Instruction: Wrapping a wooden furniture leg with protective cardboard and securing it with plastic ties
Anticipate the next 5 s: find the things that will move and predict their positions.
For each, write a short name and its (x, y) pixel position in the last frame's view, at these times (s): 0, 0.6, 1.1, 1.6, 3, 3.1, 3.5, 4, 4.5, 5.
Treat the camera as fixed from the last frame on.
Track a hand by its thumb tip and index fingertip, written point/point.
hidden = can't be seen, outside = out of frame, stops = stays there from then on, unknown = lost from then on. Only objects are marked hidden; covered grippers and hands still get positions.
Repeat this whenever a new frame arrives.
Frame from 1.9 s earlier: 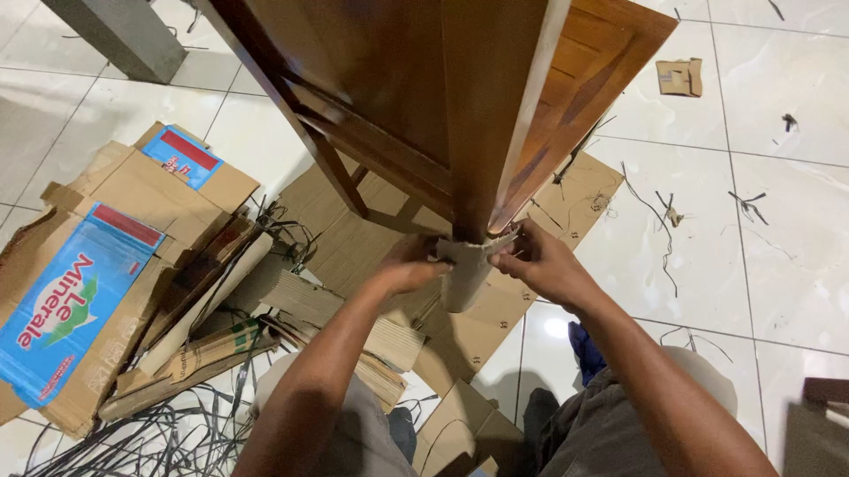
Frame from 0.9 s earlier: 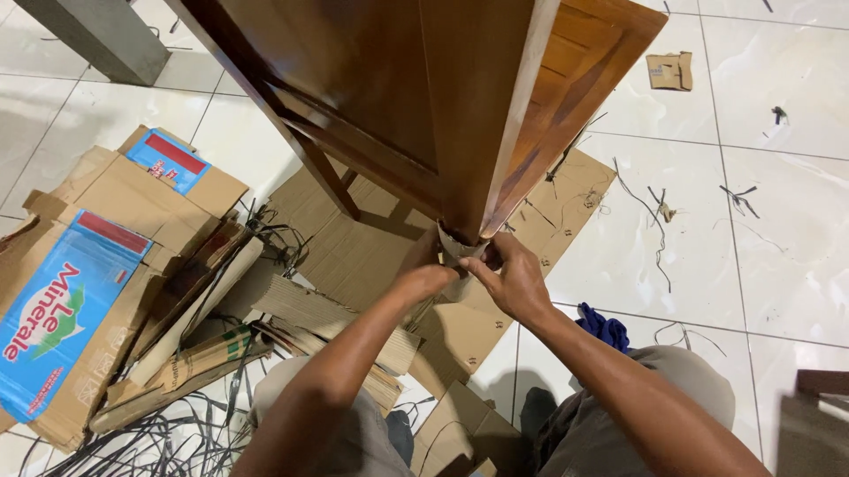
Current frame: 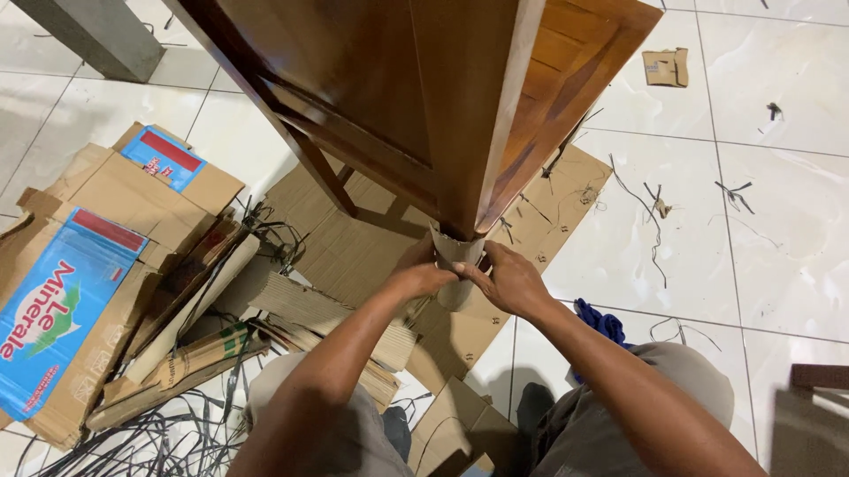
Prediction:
brown cardboard wrapping piece: (455, 262) (455, 263) (457, 244) stops
small bunch of black plastic ties: hidden hidden hidden hidden hidden hidden (284, 383) (415, 319) (477, 350) (448, 354)
left hand: (469, 275)/(454, 245) (450, 279)/(429, 237) (403, 285)/(395, 259) (326, 302)/(319, 281) (255, 328)/(249, 309) (255, 325)/(251, 308) (263, 315)/(263, 305) (335, 280)/(337, 283) (400, 269)/(400, 266) (414, 265)/(420, 249)
right hand: (461, 266)/(486, 266) (478, 299)/(505, 281) (446, 329)/(462, 315) (392, 355)/(398, 339) (305, 426)/(304, 407) (308, 424)/(308, 409) (271, 377)/(279, 374) (440, 324)/(440, 326) (507, 357)/(505, 350) (469, 341)/(466, 337)

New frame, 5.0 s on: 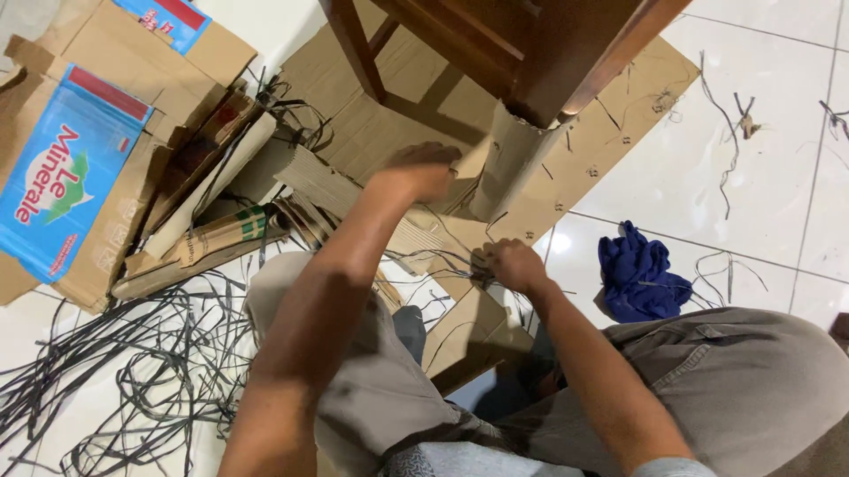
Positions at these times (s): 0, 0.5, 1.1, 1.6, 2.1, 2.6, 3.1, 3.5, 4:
small bunch of black plastic ties: (471, 272) (464, 273) (496, 282) stops
black plastic tie: hidden hidden (493, 209) (517, 198) (528, 174) (535, 162) (535, 160) (539, 157) (566, 134)
left hand: (450, 171)/(457, 154) (462, 173)/(461, 166) (485, 203)/(488, 213) (497, 196)/(483, 204) (525, 176)/(492, 135) (559, 174)/(520, 134) (538, 171)/(511, 132) (539, 163)/(522, 134) (542, 178)/(526, 148)
right hand: (495, 261)/(491, 257) (484, 266)/(483, 254) (506, 210)/(500, 205) (537, 195)/(535, 203) (532, 176)/(543, 155) (533, 168)/(540, 152) (524, 170)/(538, 153) (526, 171)/(535, 153) (597, 128)/(591, 117)

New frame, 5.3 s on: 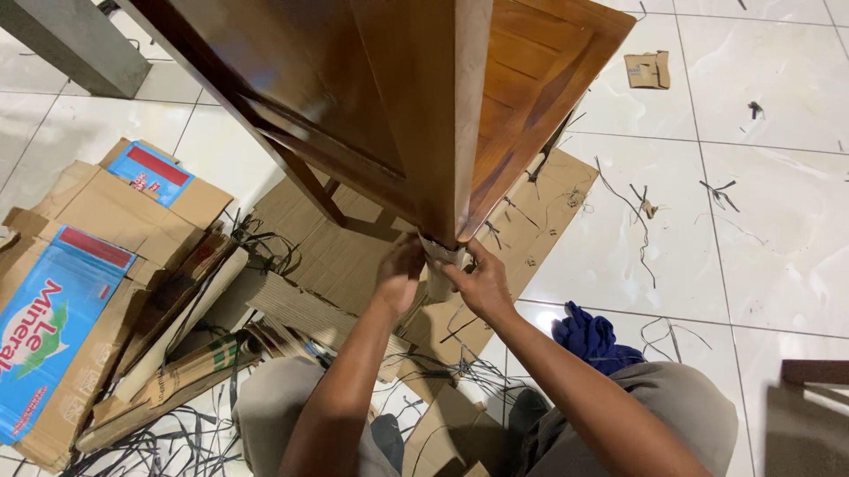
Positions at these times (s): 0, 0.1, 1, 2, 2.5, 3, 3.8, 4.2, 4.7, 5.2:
black plastic tie: (444, 260) (444, 261) (433, 259) (447, 269) (448, 272) (445, 271) (450, 283) (444, 278) stops
left hand: (421, 243)/(430, 231) (415, 233)/(425, 228) (421, 259)/(420, 265) (442, 267)/(442, 267) (443, 273)/(444, 270) (441, 266)/(441, 266) (450, 291)/(448, 286) (451, 293)/(454, 296) (443, 292)/(441, 285) (446, 283)/(448, 280)
right hand: (444, 268)/(454, 236) (445, 267)/(454, 236) (442, 264)/(454, 253) (452, 276)/(448, 279) (446, 292)/(444, 293) (452, 293)/(450, 300) (465, 304)/(461, 301) (446, 279)/(444, 270) (451, 282)/(450, 279) (467, 292)/(459, 290)

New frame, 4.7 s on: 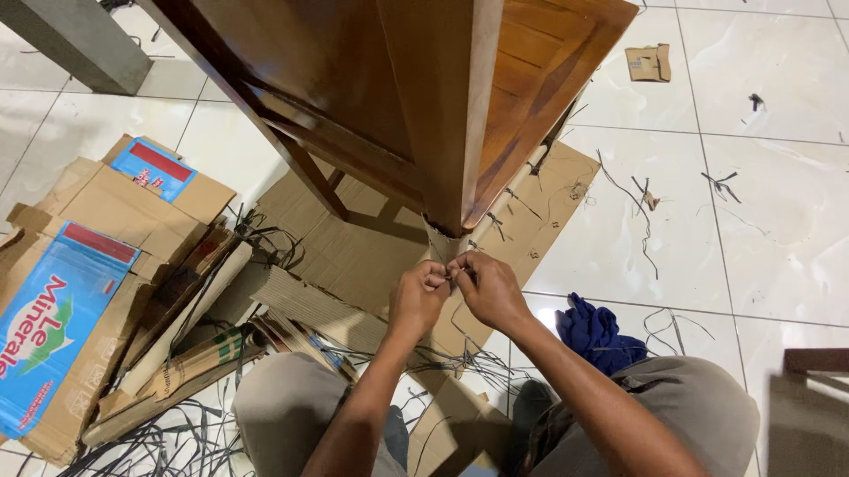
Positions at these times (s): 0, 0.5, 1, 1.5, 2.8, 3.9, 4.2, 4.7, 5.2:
black plastic tie: (450, 274) (453, 270) (455, 274) (455, 270) (455, 271) (452, 262) (452, 262) (452, 262) (448, 256)
left hand: (447, 287)/(445, 279) (450, 278)/(452, 275) (453, 274)/(451, 272) (452, 274)/(452, 272) (451, 273)/(454, 271) (436, 259)/(446, 264) (445, 269)/(455, 261) (438, 272)/(440, 268) (424, 266)/(422, 268)
right hand: (456, 276)/(454, 273) (471, 286)/(464, 284) (474, 286)/(469, 284) (464, 282)/(462, 273) (464, 285)/(463, 275) (460, 266)/(461, 273) (458, 270)/(460, 275) (471, 265)/(471, 259) (477, 254)/(475, 251)

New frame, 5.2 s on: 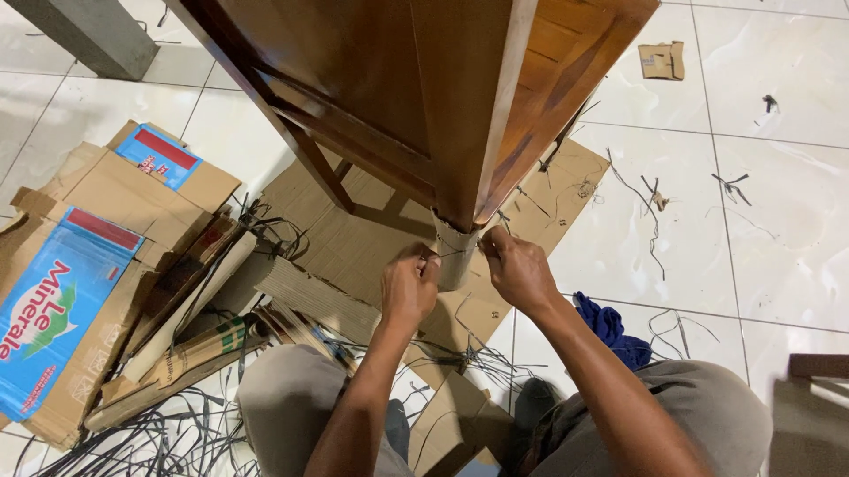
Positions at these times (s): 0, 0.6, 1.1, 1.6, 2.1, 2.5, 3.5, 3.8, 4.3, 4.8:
left hand: (434, 262)/(432, 264) (456, 262)/(458, 261) (451, 262)/(458, 265) (461, 268)/(460, 266) (457, 263)/(465, 253) (452, 266)/(461, 257) stops
right hand: (488, 251)/(485, 247) (486, 245)/(489, 244) (485, 252)/(486, 261) (470, 260)/(463, 255) (466, 262)/(463, 259) stops

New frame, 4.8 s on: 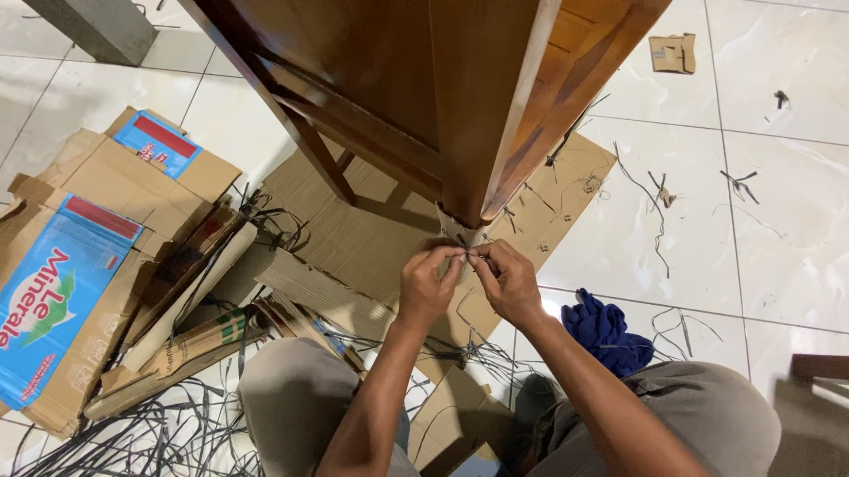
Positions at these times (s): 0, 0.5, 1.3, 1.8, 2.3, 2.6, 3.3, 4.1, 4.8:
black plastic tie: hidden hidden hidden hidden hidden (475, 332) (452, 309) (466, 285) (478, 237)
left hand: (460, 258)/(462, 253) (453, 260)/(448, 259) (451, 248)/(450, 240) (468, 255)/(454, 256) (454, 274)/(447, 274) (448, 293)/(443, 290) (454, 305)/(450, 304) (441, 277)/(442, 278) (441, 216)/(447, 221)
right hand: (472, 259)/(471, 256) (481, 258)/(480, 256) (485, 273)/(482, 272) (472, 288)/(472, 286) (489, 336)/(486, 330) (489, 354)/(478, 335) (473, 328)/(458, 322) (488, 294)/(489, 297) (476, 232)/(480, 237)

